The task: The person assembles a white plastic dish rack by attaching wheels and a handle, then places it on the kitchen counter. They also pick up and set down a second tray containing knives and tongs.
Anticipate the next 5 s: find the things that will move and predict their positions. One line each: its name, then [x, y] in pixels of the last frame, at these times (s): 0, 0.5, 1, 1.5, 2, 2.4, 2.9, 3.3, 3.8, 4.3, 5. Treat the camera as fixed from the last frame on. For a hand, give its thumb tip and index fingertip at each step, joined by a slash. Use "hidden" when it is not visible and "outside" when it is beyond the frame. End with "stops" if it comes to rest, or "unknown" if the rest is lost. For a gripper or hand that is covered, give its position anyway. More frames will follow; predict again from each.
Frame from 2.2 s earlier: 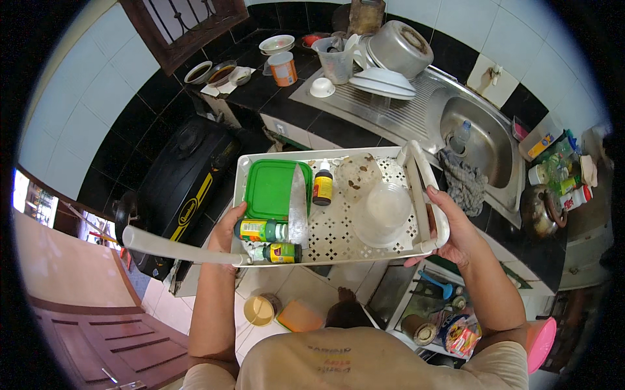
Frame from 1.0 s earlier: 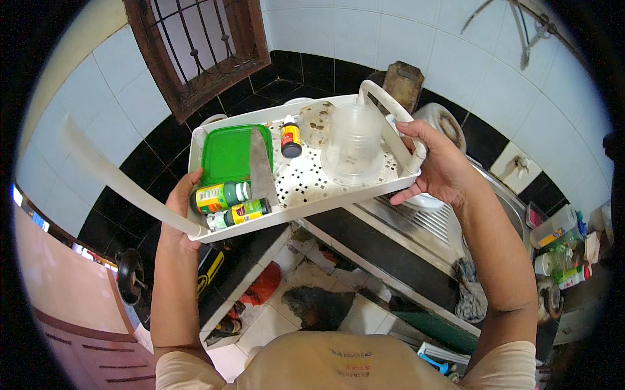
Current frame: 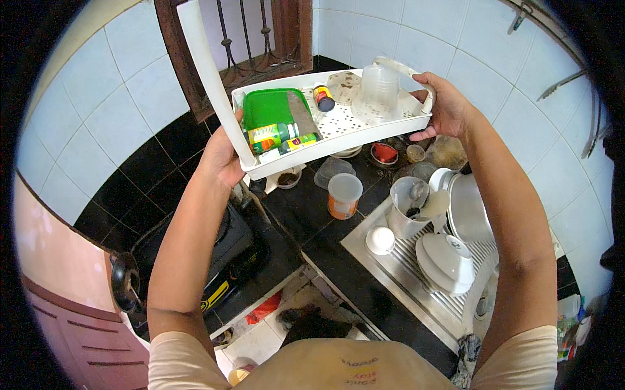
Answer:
white rack tray holding a green lid, bottles and cups: [327, 117] [316, 87] [309, 88] [303, 99] [301, 100] [304, 108] [303, 112] [302, 107] [303, 113] [301, 116] [301, 105]
left hand: [242, 107]/[260, 108] [252, 82]/[268, 82] [262, 88]/[271, 93] [263, 104]/[268, 109] [266, 109]/[270, 112] [271, 116]/[274, 116] [272, 116]/[275, 117] [272, 112]/[275, 113] [277, 122]/[279, 124] [276, 125]/[278, 126] [277, 117]/[273, 121]
right hand: [415, 75]/[400, 102] [379, 50]/[374, 73] [356, 52]/[353, 68] [346, 67]/[343, 78] [339, 73]/[338, 79] [336, 81]/[339, 91] [336, 87]/[337, 92] [336, 81]/[335, 88] [332, 92]/[332, 100] [331, 87]/[335, 97] [338, 92]/[348, 90]

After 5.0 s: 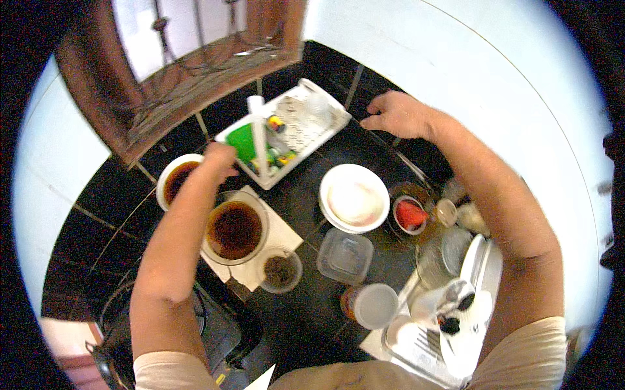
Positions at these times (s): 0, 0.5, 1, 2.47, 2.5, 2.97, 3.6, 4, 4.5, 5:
white rack tray holding a green lid, bottles and cups: [283, 135] [325, 117] [325, 117] hidden hidden hidden hidden hidden hidden hidden
left hand: [242, 150]/[236, 154] [200, 49]/[196, 29] [545, 279]/[564, 226] outside outside outside outside outside outside outside
right hand: [363, 128]/[375, 119] [560, 284]/[573, 246] unknown

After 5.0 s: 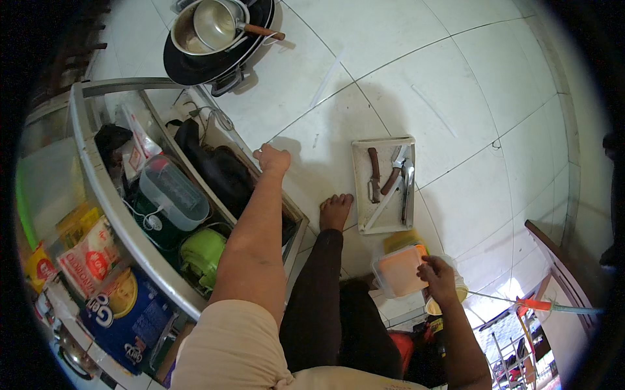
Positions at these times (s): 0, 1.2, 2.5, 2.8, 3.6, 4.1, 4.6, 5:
white perforated tray holding brown-handled knives: [385, 185] [385, 185] [385, 185] [378, 178] [456, 196] [548, 351] hidden outside
white plastic rack post: [327, 81] [341, 94] [343, 147] [355, 163] [486, 197] hidden hidden hidden
white plastic rack post: [435, 110] [410, 103] [347, 146] [359, 163] [485, 196] hidden hidden hidden
white plastic rack post: [384, 203] [384, 203] [384, 203] [381, 199] [444, 232] [511, 379] outside outside
metal tongs: [407, 191] [407, 191] [407, 191] [405, 187] [484, 223] [535, 368] outside outside
left hand: [284, 152]/[267, 148] [323, 110]/[317, 105] [349, 156]/[342, 156] [358, 171]/[350, 168] [434, 172]/[423, 164] unknown
right hand: [423, 266]/[422, 260] [429, 125]/[435, 121] [417, 196]/[423, 184] [408, 198]/[411, 190] [480, 226]/[477, 213] [532, 377]/[541, 360] outside outside

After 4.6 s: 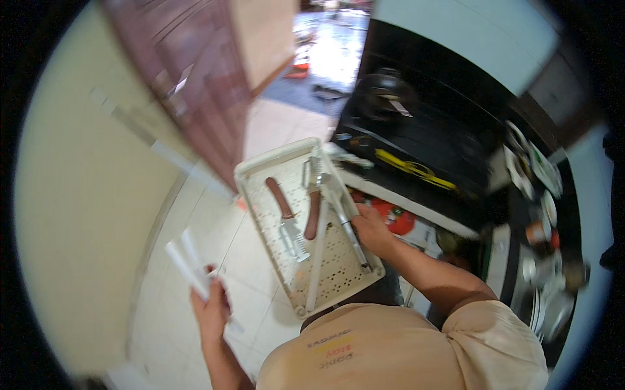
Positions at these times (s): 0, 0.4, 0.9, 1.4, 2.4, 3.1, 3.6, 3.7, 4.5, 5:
white perforated tray holding brown-handled knives: [308, 226] [393, 194] [491, 192] [485, 177] [422, 130] [436, 117] stops
white plastic rack post: [198, 285] [184, 221] [402, 159] [435, 163] [394, 151] [470, 110] [530, 127] [534, 130] [515, 117] [495, 118]
white plastic rack post: [207, 276] [202, 215] [436, 150] [455, 158] [413, 137] [490, 115] [548, 130] [554, 134] [557, 129] [539, 135]
white plastic rack post: [317, 255] [389, 228] [480, 217] [474, 197] [413, 141] [437, 132] [454, 126] stops
metal tongs: [343, 219] [431, 202] [508, 212] [499, 197] [435, 143] hidden hidden hidden [466, 125] [466, 125]
left hand: [215, 278]/[211, 269] [200, 211]/[203, 209] [415, 165]/[412, 164] [447, 169]/[442, 172] [404, 153]/[399, 157] [480, 120]/[479, 124] [536, 136]/[534, 139] [541, 141]/[539, 143] [524, 123]/[522, 123] [502, 123]/[502, 125]
right hand: [353, 221]/[340, 213] [437, 202]/[427, 194] [511, 210]/[506, 204] [503, 195]/[498, 190] [441, 140]/[441, 141] [492, 111]/[479, 110] [551, 125]/[549, 127] [558, 128]/[556, 130] [544, 127]/[545, 129] [528, 134]/[529, 136]

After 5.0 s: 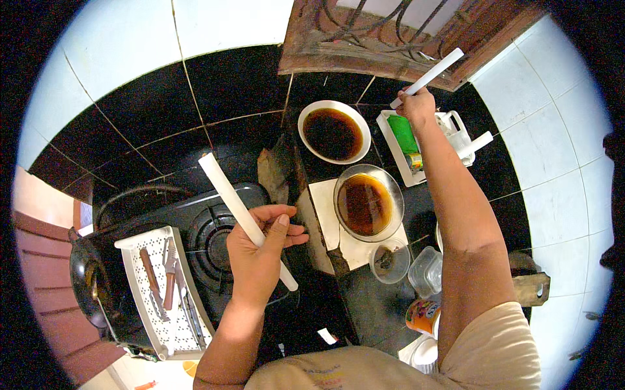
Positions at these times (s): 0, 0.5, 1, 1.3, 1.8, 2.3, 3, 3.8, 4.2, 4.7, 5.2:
white plastic rack post: [248, 223] [250, 225] [261, 227] [270, 228] [270, 227] [271, 214] [561, 153] [499, 144] [495, 138] [507, 153] [507, 153]
white plastic rack post: [427, 78] [415, 82] [414, 81] [415, 80] [414, 81] [416, 79] stops
left hand: [283, 215]/[289, 210] [279, 217]/[284, 212] [291, 218]/[296, 215] [300, 221]/[304, 218] [300, 218]/[304, 217] [306, 201]/[308, 202] [456, 211]/[456, 161] [396, 211]/[385, 191] [398, 218]/[388, 197] [280, 288]/[279, 262] [192, 383]/[181, 369]
right hand: [396, 93]/[401, 94] [392, 98]/[395, 97] [389, 101]/[394, 99] [389, 102]/[394, 99] [387, 106]/[395, 103] [392, 103]/[401, 107] [566, 149]/[562, 146] [491, 141]/[495, 143] [487, 140]/[492, 139] [514, 151]/[514, 156] [584, 246]/[585, 200]

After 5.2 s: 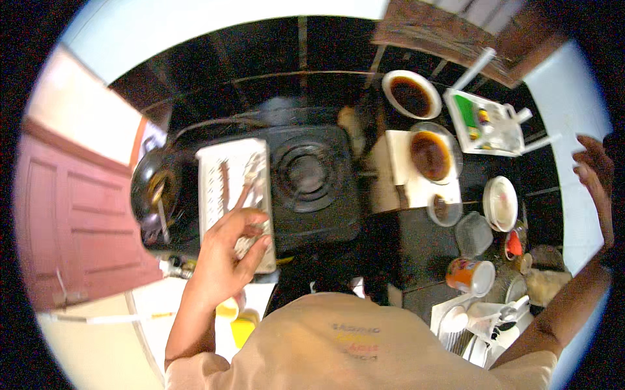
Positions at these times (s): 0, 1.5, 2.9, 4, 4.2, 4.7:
white plastic rack post: hidden hidden hidden [241, 211] [244, 217] [296, 231]
metal tongs: [259, 216] [259, 216] [259, 216] [222, 208] [224, 204] [201, 221]
left hand: [263, 241]/[260, 221] [230, 223]/[225, 204] [249, 215]/[243, 211] [229, 234]/[221, 219] [229, 235]/[228, 225] [256, 262]/[249, 250]
right hand: [579, 160]/[579, 137] [378, 290]/[387, 265] [277, 269]/[286, 254] [266, 253]/[272, 239] [268, 254]/[275, 240] [255, 232]/[258, 231]

